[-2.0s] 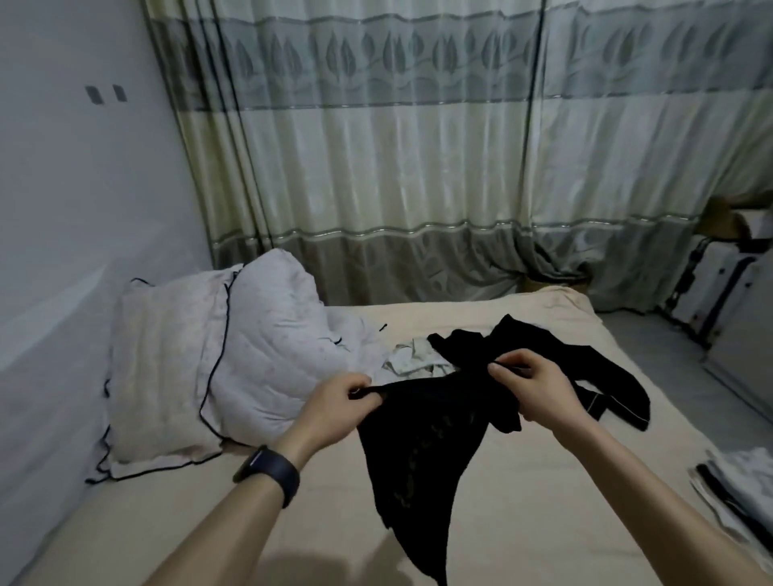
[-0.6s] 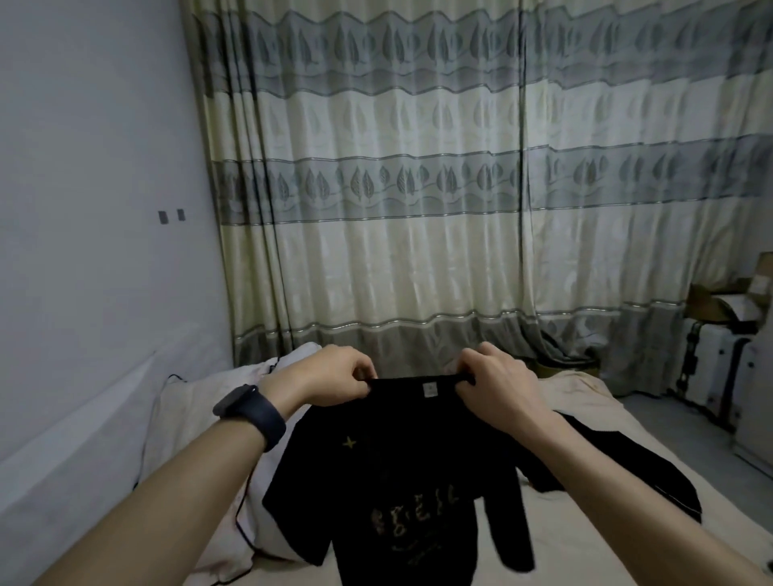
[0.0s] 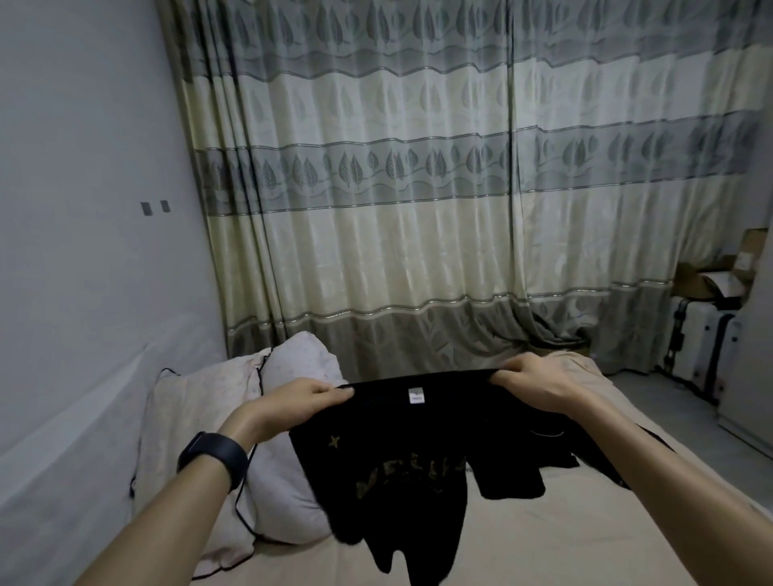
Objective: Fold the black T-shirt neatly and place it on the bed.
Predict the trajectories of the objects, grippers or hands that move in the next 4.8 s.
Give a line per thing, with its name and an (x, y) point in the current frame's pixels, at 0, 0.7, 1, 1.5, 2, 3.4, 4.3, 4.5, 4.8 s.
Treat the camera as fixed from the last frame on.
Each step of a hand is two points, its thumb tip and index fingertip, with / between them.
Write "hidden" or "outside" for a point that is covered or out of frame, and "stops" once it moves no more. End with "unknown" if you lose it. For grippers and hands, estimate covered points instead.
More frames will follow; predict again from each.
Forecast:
black T-shirt with gold lettering: (411, 471) (394, 550) (377, 539) outside outside outside outside outside outside
left hand: (354, 392)/(331, 412) (288, 467)/(284, 460) (268, 463)/(265, 468) (241, 518)/(238, 528) outside (246, 561)/(232, 580) outside outside outside
right hand: (489, 373)/(491, 386) (496, 453)/(502, 446) (485, 475)/(486, 477) (480, 510)/(485, 535) outside (403, 539)/(413, 549) outside outside outside

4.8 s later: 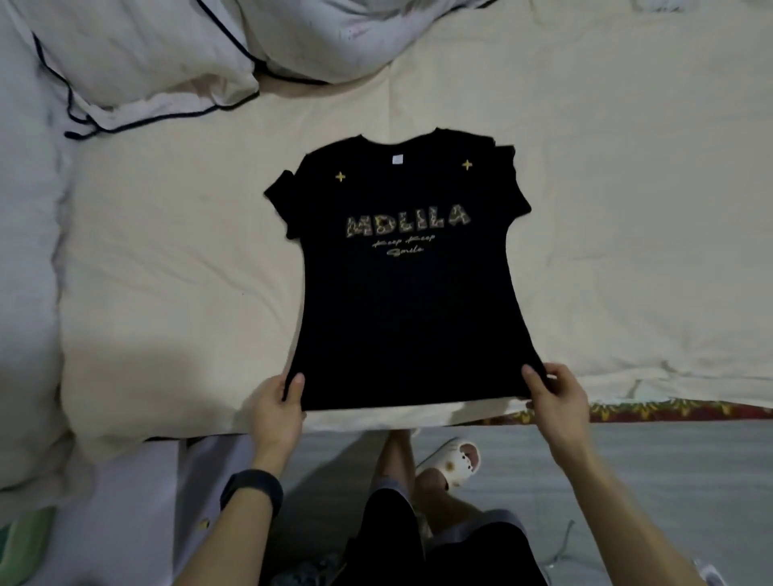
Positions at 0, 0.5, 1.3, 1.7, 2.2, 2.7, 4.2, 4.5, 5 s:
black T-shirt with gold lettering: (407, 272) (403, 275) (403, 275) (431, 266) (427, 273) (418, 268) (403, 271) (409, 278) (399, 266)
left hand: (299, 375)/(304, 384) (383, 309)/(369, 270) (467, 201)/(469, 157) (535, 160)/(521, 159) (527, 182)/(538, 177) (463, 159)/(488, 155) (480, 177)/(469, 164) (462, 195)/(451, 174) (478, 251)/(438, 208)
right hand: (528, 368)/(527, 373) (453, 309)/(467, 287) (522, 220)/(535, 237) (543, 207)/(540, 209) (523, 222)/(531, 239) (487, 236)/(495, 217) (473, 233)/(477, 251) (475, 228)/(472, 257) (453, 200)/(452, 175)

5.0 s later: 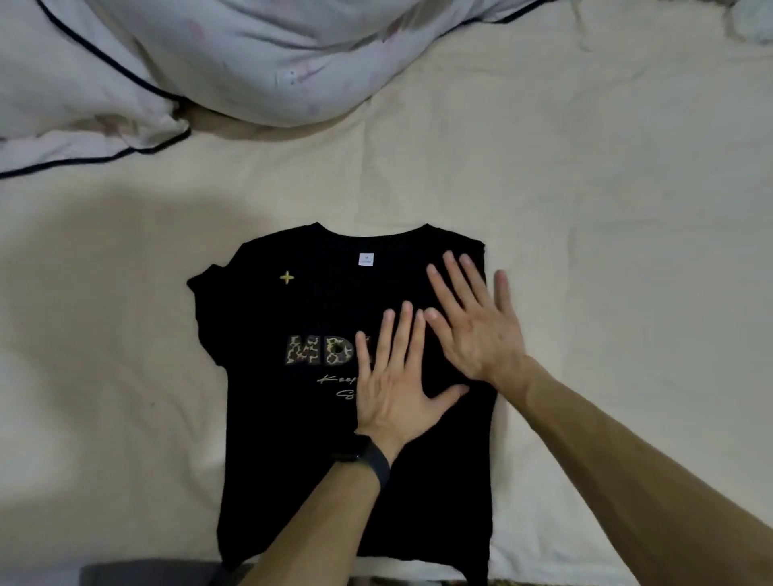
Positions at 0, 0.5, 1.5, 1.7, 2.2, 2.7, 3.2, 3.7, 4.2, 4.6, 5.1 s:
black T-shirt with gold lettering: (350, 399) (350, 399) (308, 406) (281, 417) (348, 414) (344, 409) (351, 403) (351, 403) (360, 411) (333, 536) outside
left hand: (459, 382)/(413, 314) (228, 341)/(181, 332) (204, 343)/(188, 341) (196, 351)/(188, 335) (249, 377)/(250, 347) (246, 349)/(239, 374) (298, 322)/(283, 268) (260, 426)/(234, 381) (245, 546)/(253, 541) outside outside
right hand: (432, 310)/(436, 269) (337, 309)/(348, 262) (198, 284)/(192, 283) (212, 294)/(170, 295) (264, 284)/(300, 265) (245, 245)/(254, 250) (400, 345)/(432, 315) (436, 422)/(483, 399) (446, 569)/(451, 553) outside outside

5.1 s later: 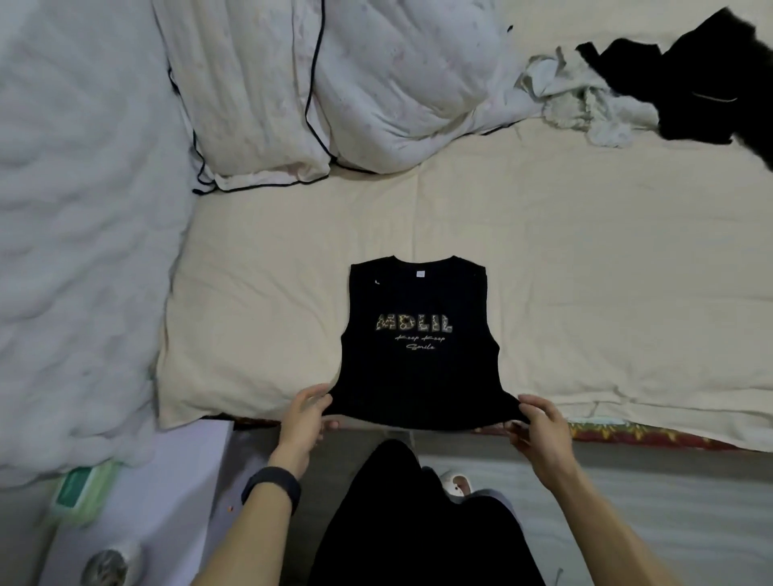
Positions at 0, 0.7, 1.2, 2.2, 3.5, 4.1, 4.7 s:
black T-shirt with gold lettering: (420, 348) (419, 307) (419, 305) (417, 303) (420, 306) (428, 306) (429, 298)
left hand: (326, 397)/(329, 390) (350, 263)/(350, 270) (350, 259)/(349, 265) (350, 317)/(346, 339) (454, 326)/(446, 300) (494, 351)/(491, 327) (483, 312)/(478, 312)
right hand: (523, 409)/(520, 402) (484, 264)/(485, 269) (484, 257)/(486, 265) (494, 333)/(495, 346) (499, 312)/(507, 291) (522, 340)/(527, 317) (481, 280)/(487, 285)

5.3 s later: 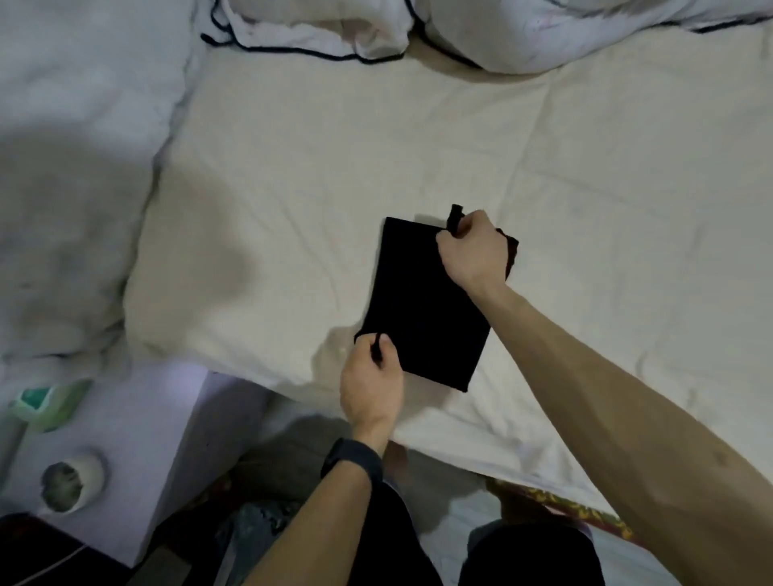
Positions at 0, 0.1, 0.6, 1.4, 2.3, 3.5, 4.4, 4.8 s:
black T-shirt with gold lettering: (429, 304) (420, 304) (411, 297) (416, 299) (409, 356) (409, 360) outside hidden
left hand: (381, 335)/(388, 342) (357, 333)/(362, 348) (349, 334)/(349, 346) (367, 331)/(357, 348) (345, 387)/(352, 383) (373, 323)/(352, 332) outside unknown
right hand: (447, 230)/(458, 232) (411, 233)/(423, 232) (381, 239)/(390, 237) (451, 360)/(453, 372) (445, 426)/(438, 436) (459, 346)/(473, 360) outside unknown

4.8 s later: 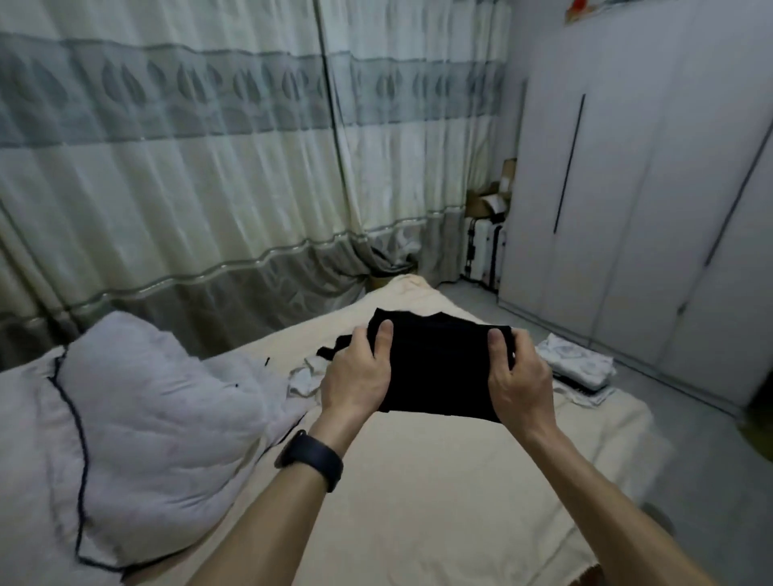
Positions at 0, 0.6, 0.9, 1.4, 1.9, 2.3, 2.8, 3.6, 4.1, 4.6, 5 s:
black T-shirt with gold lettering: (440, 369) (576, 361) (673, 421) outside outside outside outside (684, 291) (634, 300) (591, 324) (574, 347)
left hand: (386, 322)/(374, 344) (515, 283)/(508, 318) (623, 364)/(612, 383) outside outside outside outside (669, 288)/(666, 296) (634, 304)/(633, 313) (600, 335)/(599, 341) (589, 357)/(591, 365)
right hand: (494, 331)/(497, 347) (675, 320)/(663, 359) (771, 430)/(748, 430) outside outside outside outside (690, 282)/(687, 280) (624, 288)/(620, 290) (571, 310)/(569, 313) (551, 337)/(548, 342)

